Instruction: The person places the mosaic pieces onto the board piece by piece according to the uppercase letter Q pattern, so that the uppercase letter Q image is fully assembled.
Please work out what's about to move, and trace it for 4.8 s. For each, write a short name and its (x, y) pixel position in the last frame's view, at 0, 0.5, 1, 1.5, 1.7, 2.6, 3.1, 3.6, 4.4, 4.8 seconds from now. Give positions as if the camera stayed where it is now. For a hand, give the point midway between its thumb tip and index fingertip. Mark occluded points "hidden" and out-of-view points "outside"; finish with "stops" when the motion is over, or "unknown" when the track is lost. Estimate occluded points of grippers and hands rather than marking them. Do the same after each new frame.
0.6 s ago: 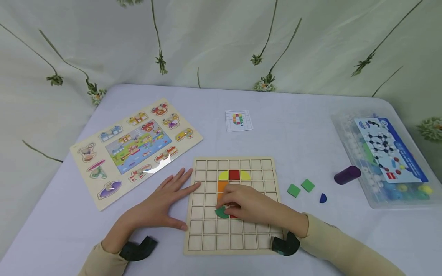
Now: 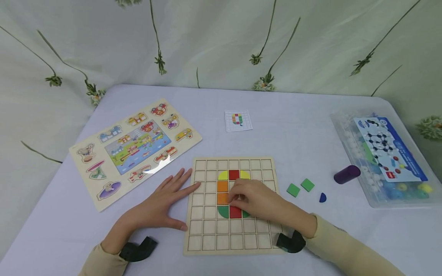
green square mosaic piece: (294, 190) (294, 190) (293, 189) (292, 189) (286, 188) (246, 197) stops
green square mosaic piece: (307, 185) (307, 185) (307, 185) (307, 185) (307, 185) (307, 185) (307, 185) (309, 185) (295, 177) (262, 175)
right hand: (223, 203) (280, 177) (282, 186) (280, 188) (274, 187) (233, 198) (234, 198) (289, 181) (283, 174) (250, 174)

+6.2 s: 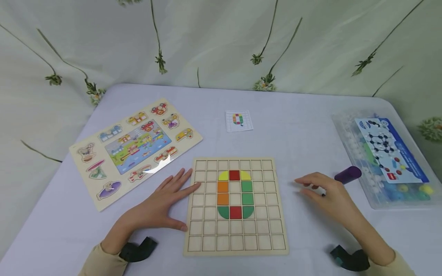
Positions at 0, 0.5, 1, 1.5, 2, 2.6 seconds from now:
blue semicircle mosaic piece: (323, 196) (323, 201) (312, 198) (255, 217) (247, 223) hidden
right hand: (289, 187) (313, 201) (302, 199) (246, 219) (240, 228) unknown

